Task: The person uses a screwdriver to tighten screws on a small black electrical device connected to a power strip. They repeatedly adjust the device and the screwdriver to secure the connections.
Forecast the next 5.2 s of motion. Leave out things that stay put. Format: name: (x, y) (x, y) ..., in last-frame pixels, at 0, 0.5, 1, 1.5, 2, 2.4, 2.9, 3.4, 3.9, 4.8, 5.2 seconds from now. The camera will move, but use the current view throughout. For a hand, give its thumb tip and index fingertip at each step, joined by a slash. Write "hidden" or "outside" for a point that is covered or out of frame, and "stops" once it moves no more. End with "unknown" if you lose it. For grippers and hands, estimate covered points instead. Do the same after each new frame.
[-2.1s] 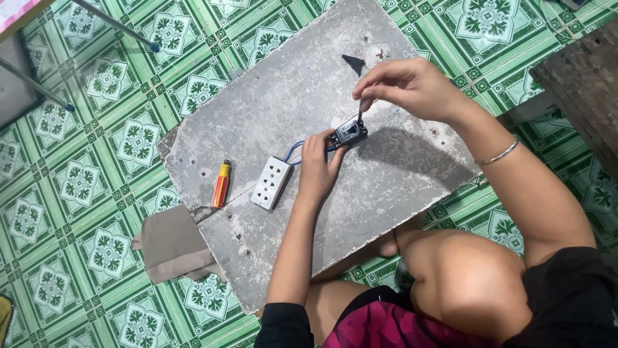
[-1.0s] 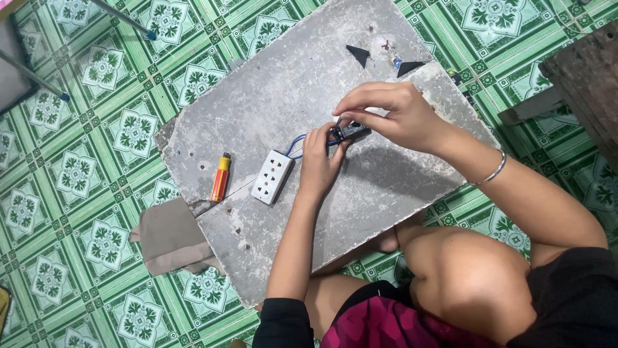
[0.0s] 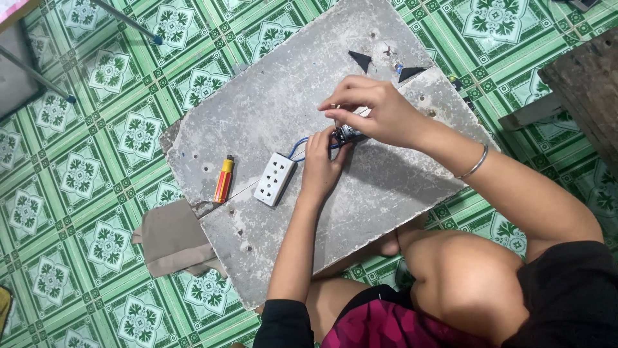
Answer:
thin metal screwdriver: (338, 118) (341, 119) (338, 118) (343, 115) (342, 115) (343, 115) (338, 121) (337, 128) (338, 129) (345, 133) (389, 103)
right hand: (333, 110)/(326, 108) (345, 128)/(343, 128) (339, 128)/(338, 125) (339, 127)/(323, 99) (349, 98)/(342, 99) (350, 100)/(371, 104) (339, 95)/(359, 99) (340, 112)/(359, 123) (343, 106)/(364, 117) (343, 141)/(343, 139) (369, 95)/(364, 91)

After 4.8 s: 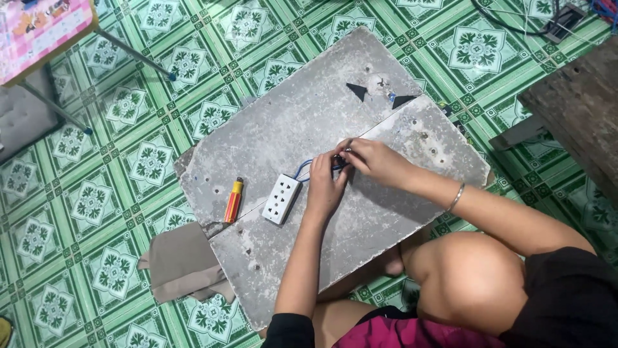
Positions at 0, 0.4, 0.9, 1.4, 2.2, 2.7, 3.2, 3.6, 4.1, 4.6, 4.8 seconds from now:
thin metal screwdriver: (348, 150) (386, 123) (385, 151) (382, 154) (381, 154) (381, 155) (394, 145) (393, 155) (394, 153) (394, 148) (395, 147)
small black circuit breaker: (344, 159) (356, 156) (360, 158) (359, 159) (356, 157) (356, 159) (355, 154) (365, 160) (366, 152) (364, 142) (359, 137)
white power strip with blue wires: (281, 199) (281, 199) (281, 199) (281, 199) (281, 199) (281, 199) (281, 199) (286, 197) (290, 192) (287, 191) (289, 181)
left hand: (353, 168)/(340, 153) (353, 171)/(342, 153) (353, 171)/(347, 151) (356, 172)/(346, 153) (355, 172)/(344, 152) (355, 172)/(345, 153) (347, 169)/(340, 149) (356, 171)/(353, 154) (346, 164)/(342, 145) (321, 157)/(302, 143) (326, 174)/(287, 158)
right hand: (346, 156)/(346, 155) (368, 116)/(364, 113) (380, 164)/(361, 137) (373, 167)/(361, 141) (370, 167)/(357, 141) (371, 168)/(358, 141) (378, 157)/(368, 139) (370, 167)/(367, 143) (372, 161)/(369, 138) (370, 153)/(373, 126) (374, 144)/(375, 124)

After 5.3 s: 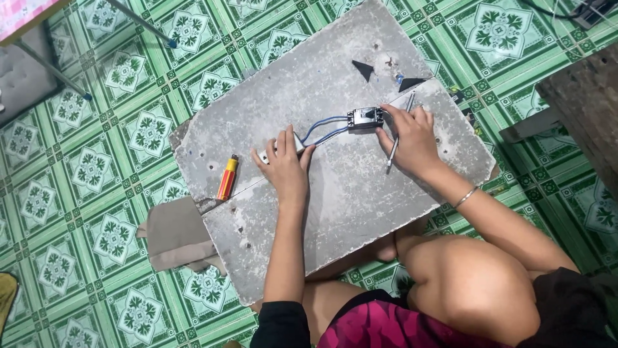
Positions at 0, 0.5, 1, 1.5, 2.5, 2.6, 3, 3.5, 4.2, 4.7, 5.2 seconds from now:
thin metal screwdriver: (400, 133) (400, 134) (398, 134) (398, 135) (402, 147) (393, 151) (388, 161) (381, 165) (379, 160) stops
small black circuit breaker: (365, 119) (367, 119) (365, 118) (366, 119) (366, 120) (366, 120) (364, 138) (356, 142) stops
white power strip with blue wires: (281, 152) (284, 151) (282, 152) (280, 153) (281, 153) (280, 154) (277, 171) (277, 183) stops
left hand: (316, 146)/(291, 126) (321, 143)/(294, 127) (311, 138)/(292, 127) (326, 143)/(318, 136) (319, 142)/(315, 138) (321, 142)/(315, 139) (323, 154)/(316, 133) (355, 155)/(343, 134) stops
right hand: (378, 129)/(382, 105) (380, 129)/(383, 107) (380, 130)/(382, 106) (381, 130)/(382, 106) (385, 138)/(377, 132) (378, 149)/(372, 140) (374, 163)/(369, 154) (373, 161)/(372, 158) (371, 156)/(365, 150) stops

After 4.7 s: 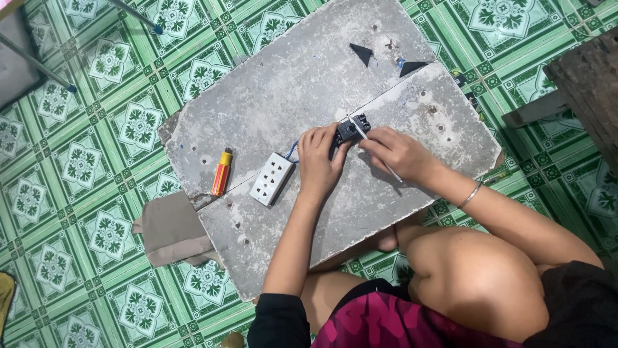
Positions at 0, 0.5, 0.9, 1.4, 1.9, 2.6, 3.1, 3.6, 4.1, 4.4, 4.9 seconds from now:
thin metal screwdriver: (376, 150) (375, 149) (376, 149) (374, 149) (382, 141) stops
left hand: (350, 143)/(338, 123) (351, 144)/(337, 123) (350, 141)/(335, 115) (357, 144)/(360, 121) (352, 142)/(358, 120) stops
right hand: (371, 149)/(363, 140) (370, 149)/(362, 141) (370, 147)/(364, 141) (369, 149)/(362, 143) (374, 141)/(369, 133) (375, 136)/(372, 132) stops

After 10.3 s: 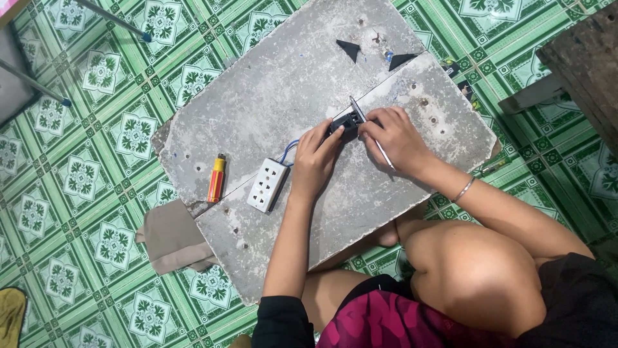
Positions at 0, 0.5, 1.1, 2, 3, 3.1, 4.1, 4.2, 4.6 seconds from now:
thin metal screwdriver: (373, 134) (372, 134) (369, 140) (365, 145) stops
right hand: (363, 133)/(361, 129) (364, 133)/(362, 130) (362, 139)/(360, 133) (361, 144)/(358, 139) stops

